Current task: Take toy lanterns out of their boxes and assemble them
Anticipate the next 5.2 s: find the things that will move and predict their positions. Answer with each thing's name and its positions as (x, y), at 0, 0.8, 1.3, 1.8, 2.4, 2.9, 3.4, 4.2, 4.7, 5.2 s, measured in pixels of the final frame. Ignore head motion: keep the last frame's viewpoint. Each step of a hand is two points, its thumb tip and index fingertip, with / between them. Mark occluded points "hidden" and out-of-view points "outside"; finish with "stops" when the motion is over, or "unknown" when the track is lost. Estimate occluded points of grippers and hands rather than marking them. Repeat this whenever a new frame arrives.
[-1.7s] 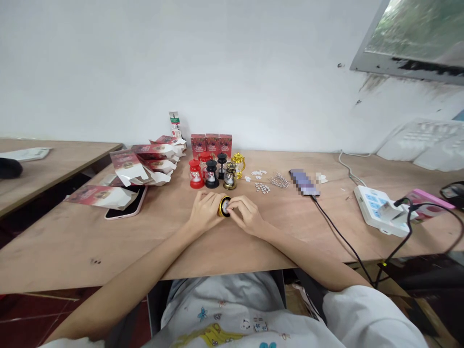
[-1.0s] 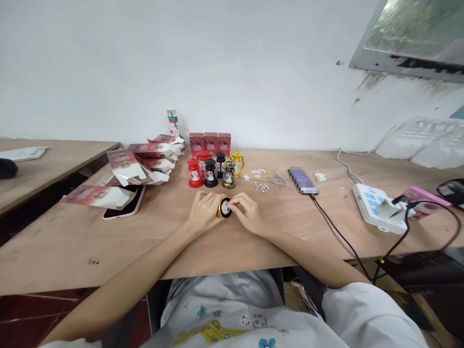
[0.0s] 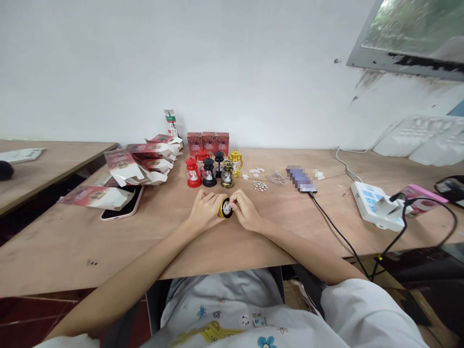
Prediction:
shiny gold toy lantern: (223, 208) (214, 206) (208, 205) (209, 206) (212, 211) (213, 206) (208, 198) (213, 201) (251, 180) (242, 171)
left hand: (227, 208)/(226, 200) (225, 207)/(223, 197) (224, 205)/(221, 197) (225, 205)/(221, 197) (226, 209)/(224, 202) (225, 206)/(222, 198) (213, 194)/(220, 191) (229, 209)/(232, 210) (245, 197)/(259, 195) (248, 190)/(259, 186)
right hand: (232, 204)/(231, 207) (263, 167)/(264, 168) (248, 172)/(249, 174) (230, 200)/(227, 201) (223, 211)/(225, 211) (225, 206)/(224, 208) (225, 211)/(221, 211) (275, 176)/(274, 178) (279, 175)/(273, 173) (275, 174)/(270, 172)

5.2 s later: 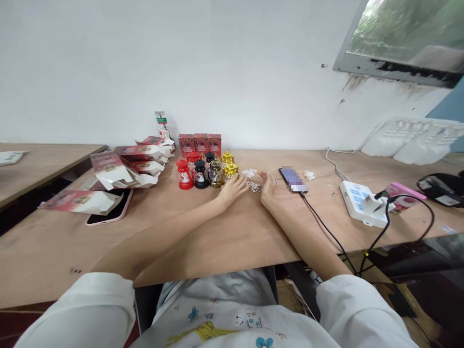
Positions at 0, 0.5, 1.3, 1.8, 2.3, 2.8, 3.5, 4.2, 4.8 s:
red cardboard lantern box: (215, 145) (215, 145) (210, 145) (220, 141) (211, 191) (204, 188) (207, 189) (197, 179) (167, 169)
bronze toy lantern: hidden hidden hidden hidden hidden hidden hidden (231, 180) (244, 187)
left hand: (241, 191)/(251, 187) (228, 197)/(233, 190) (231, 203)/(234, 192) (218, 207)/(223, 190) (205, 197)/(206, 193) (194, 189)/(196, 188) (200, 199)/(198, 188) (190, 192)/(184, 175) (142, 173)/(146, 169)
right hand: (267, 175)/(262, 173) (230, 142)/(225, 135) (209, 149)/(218, 139) (239, 145)/(245, 124) (235, 187)/(230, 173) (242, 184)/(232, 180) (229, 189)/(229, 191) (241, 178)/(242, 179) (252, 170)/(252, 170)

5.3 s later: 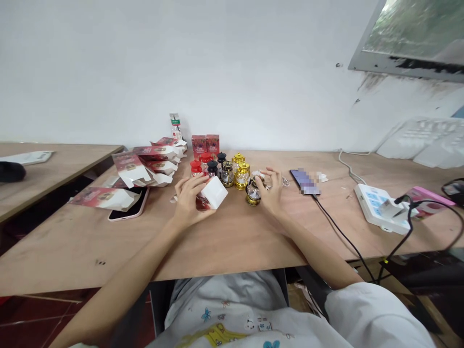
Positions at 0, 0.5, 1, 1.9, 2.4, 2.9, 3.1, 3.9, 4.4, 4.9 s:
red cardboard lantern box: (207, 194) (206, 198) (209, 202) (210, 219) (149, 145) (147, 148) (147, 149) (146, 160) stops
bronze toy lantern: (254, 190) (256, 188) (256, 188) (256, 188) (256, 188) (253, 184) (252, 186) (227, 193) (227, 193) (230, 198)
left hand: (215, 203)/(209, 185) (224, 212)/(223, 196) (225, 219)/(227, 199) (218, 236)/(225, 210) (163, 154)/(169, 146) unknown
right hand: (258, 179)/(259, 176) (225, 208)/(231, 200) (235, 208)/(230, 195) (234, 215)/(224, 211) (242, 208)/(230, 208) (245, 193)/(243, 176) (250, 196)/(246, 177) (244, 196)/(242, 191) (256, 182)/(253, 184) (248, 189)/(236, 182)

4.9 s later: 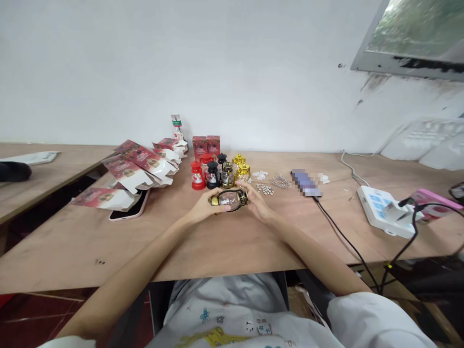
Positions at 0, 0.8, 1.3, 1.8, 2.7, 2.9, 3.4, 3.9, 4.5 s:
left hand: (232, 208)/(229, 198) (238, 207)/(231, 202) (230, 197)/(216, 193) (231, 202)/(214, 191) (224, 209)/(233, 195) (223, 211)/(235, 197) (226, 211)/(230, 198) stops
right hand: (248, 190)/(236, 184) (242, 199)/(250, 195) (295, 176)/(292, 176) (286, 175)/(284, 174) (233, 203)/(231, 200) (235, 204)/(233, 205) (244, 197)/(240, 196) (265, 178)/(265, 182) (252, 180)/(251, 183)

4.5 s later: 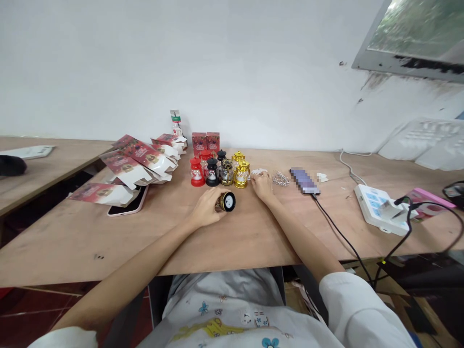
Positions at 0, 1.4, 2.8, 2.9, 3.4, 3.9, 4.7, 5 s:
bronze toy lantern: (225, 202) (222, 195) (222, 194) (222, 194) stops
left hand: (225, 208)/(230, 195) (221, 203)/(224, 187) stops
right hand: (251, 177)/(250, 180) (231, 197)/(228, 198) (263, 176)/(262, 179) (263, 174)/(263, 177) (229, 193)/(223, 193) (229, 196)/(225, 197) stops

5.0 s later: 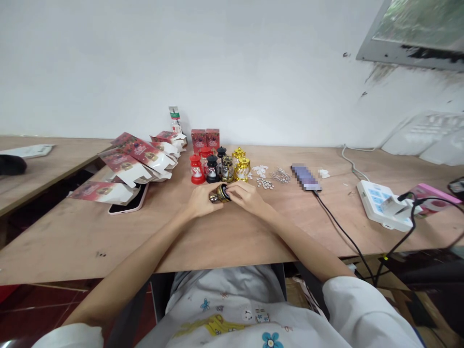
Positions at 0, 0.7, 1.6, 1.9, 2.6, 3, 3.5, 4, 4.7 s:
bronze toy lantern: (219, 194) (220, 196) (219, 195) (218, 195) (212, 198) (208, 204) (205, 205) (205, 212) (207, 199)
left hand: (221, 202)/(226, 184) (221, 205)/(227, 188) (220, 204)/(227, 189) (220, 203)/(227, 189) (220, 203)/(221, 193) (213, 195)/(226, 194) (212, 198)/(222, 200) (210, 204)/(217, 206) (215, 186)/(222, 192)
right hand: (229, 193)/(226, 195) (228, 194)/(229, 196) (229, 194)/(227, 195) (229, 194)/(227, 195) (232, 200)/(226, 197) (223, 211)/(219, 202) (218, 217)/(216, 206) (217, 213)/(218, 214) (233, 187)/(234, 186)

